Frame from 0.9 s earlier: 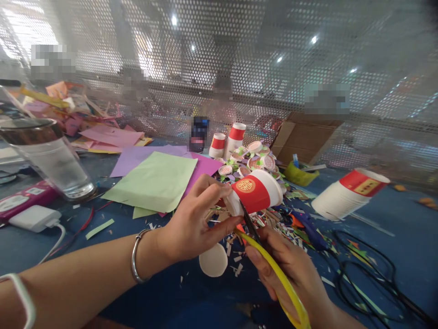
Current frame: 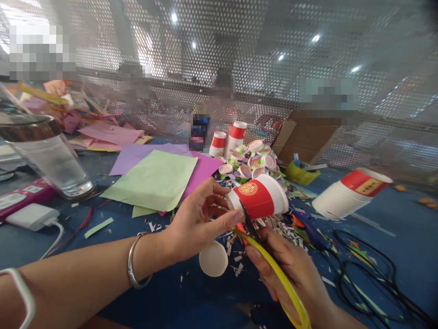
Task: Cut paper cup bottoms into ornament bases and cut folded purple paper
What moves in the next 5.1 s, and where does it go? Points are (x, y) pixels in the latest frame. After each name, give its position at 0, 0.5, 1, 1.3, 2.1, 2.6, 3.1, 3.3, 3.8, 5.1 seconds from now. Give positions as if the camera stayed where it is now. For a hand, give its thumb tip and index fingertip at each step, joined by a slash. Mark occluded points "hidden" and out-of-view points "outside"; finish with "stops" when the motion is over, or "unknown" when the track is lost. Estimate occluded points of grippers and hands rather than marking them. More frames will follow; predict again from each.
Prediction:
left hand: (244, 216)/(232, 200) (243, 221)/(235, 206) (242, 225)/(242, 200) (239, 225)/(241, 200) (243, 218)/(234, 196) (239, 221)/(237, 201) (244, 209)/(232, 196) (243, 214)/(229, 197) (245, 222)/(232, 195) (241, 212)/(229, 194)

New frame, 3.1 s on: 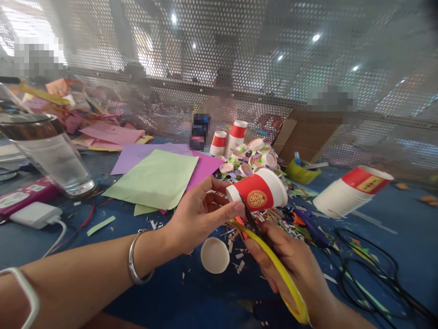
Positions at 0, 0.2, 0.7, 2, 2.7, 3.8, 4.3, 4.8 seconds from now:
yellow and red handled scissors: (268, 250) (268, 252) (272, 256) (268, 253) (267, 253) (272, 255) (272, 258) (273, 259)
left hand: (246, 205)/(233, 193) (245, 210)/(231, 194) (247, 218)/(234, 193) (243, 208)/(231, 191) (241, 207)/(229, 195) (242, 212)/(237, 196) (245, 220)/(238, 205) (244, 220)/(239, 205)

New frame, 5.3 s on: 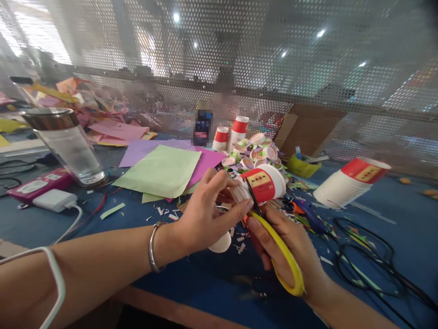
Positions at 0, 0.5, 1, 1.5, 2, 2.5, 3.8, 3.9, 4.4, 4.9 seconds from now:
red and white paper cup: (261, 185) (274, 191) stops
yellow and red handled scissors: (272, 233) (270, 231) (263, 226) (266, 229) (271, 222) (275, 208) (266, 213) stops
white paper cup bottom: hidden (238, 189) (235, 185) (239, 190) (239, 190) (233, 189) (237, 237) (228, 242) (218, 237) (219, 237)
left hand: (250, 205)/(240, 191) (246, 202)/(241, 184) (241, 198)/(230, 176) (242, 203)/(235, 189) (245, 204)/(236, 182) (228, 184)/(235, 174) (228, 220)/(226, 225) (216, 224)/(216, 228) (214, 220)/(208, 225) (223, 257)/(226, 224)
right hand: (244, 217)/(254, 233) (243, 219)/(257, 233) (242, 222)/(251, 222) (239, 223)/(252, 226) (246, 217)/(256, 224) (254, 207)/(261, 206) (247, 212)/(255, 205) stops

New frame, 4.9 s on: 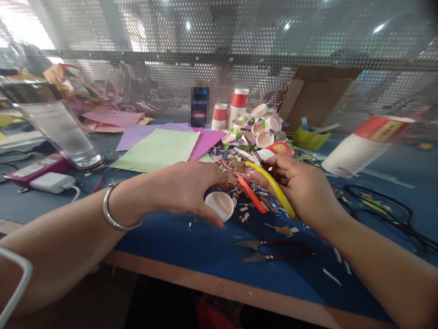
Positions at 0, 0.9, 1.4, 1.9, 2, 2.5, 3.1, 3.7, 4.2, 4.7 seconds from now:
yellow and red handled scissors: (268, 177) (277, 166) (276, 164) (283, 163) (283, 162) (275, 162) (281, 185) (286, 203) stops
white paper cup bottom: (220, 206) (240, 173) (244, 172) (248, 176) (248, 176) (240, 168) (219, 153) (219, 153) (209, 142) (220, 111)
white paper cup bottom: (220, 208) (240, 174) (244, 173) (248, 177) (248, 177) (240, 169) hidden hidden hidden hidden
left hand: (224, 223)/(227, 193) (239, 188)/(250, 162) (243, 187)/(258, 157) (253, 188)/(264, 163) (251, 189)/(262, 160) (243, 174)/(243, 163) (220, 141)/(216, 151) (220, 142)/(215, 150) (214, 134)/(210, 138) (228, 101)/(223, 107)
right hand: (248, 178)/(257, 174) (255, 165)/(265, 175) (257, 169)/(261, 166) (260, 168)/(262, 164) (259, 169)/(262, 164) (258, 165)/(263, 164) (274, 181)/(274, 175) (301, 173)/(302, 178) (322, 169)/(320, 176) (299, 170)/(300, 176)

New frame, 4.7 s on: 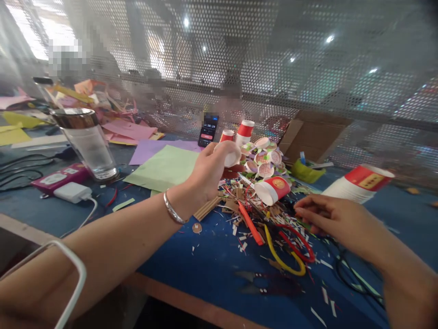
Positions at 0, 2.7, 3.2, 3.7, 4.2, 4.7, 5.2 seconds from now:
red and white paper cup: (273, 190) hidden hidden (393, 164) (377, 169) (363, 180) (361, 182)
white paper cup bottom: (231, 154) (196, 162) (197, 163) (199, 164) (200, 165) (205, 166) (194, 155)
left hand: (239, 149)/(234, 151) (203, 152)/(199, 157) (204, 154)/(200, 158) (206, 156)/(201, 160) (207, 156)/(201, 160) (207, 156)/(206, 162) (192, 146)/(192, 152)

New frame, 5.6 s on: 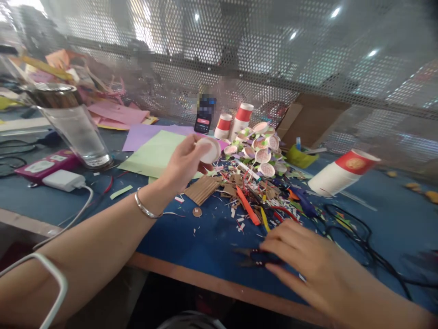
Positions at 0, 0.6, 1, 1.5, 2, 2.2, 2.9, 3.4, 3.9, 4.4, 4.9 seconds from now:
white paper cup bottom: (208, 150) (228, 173) (229, 180) (234, 186) (236, 171) (241, 176) (243, 179) (248, 177) (243, 177) (240, 175) (244, 180)
dark thread snips: (261, 258) (263, 190) (255, 190) (259, 194) (266, 196) (266, 199) (268, 196) (270, 196) (264, 195) (261, 194) (265, 194)
left hand: (212, 145)/(208, 147) (238, 171)/(230, 169) (245, 181)/(237, 178) (252, 191)/(240, 184) (231, 180)/(232, 181) (233, 187)/(233, 191) (247, 191)/(242, 190) (252, 187)/(250, 169) (252, 189)/(250, 164) (248, 187)/(246, 164) (249, 193)/(252, 168)
right hand: (274, 258)/(266, 257) (261, 185)/(258, 194) (255, 179)/(254, 194) (256, 180)/(254, 195) (269, 186)/(258, 207) (268, 188)/(260, 211) (270, 189)/(261, 211) (270, 189)/(262, 211) (265, 193)/(258, 210) (265, 194)/(260, 213) (270, 191)/(266, 214)

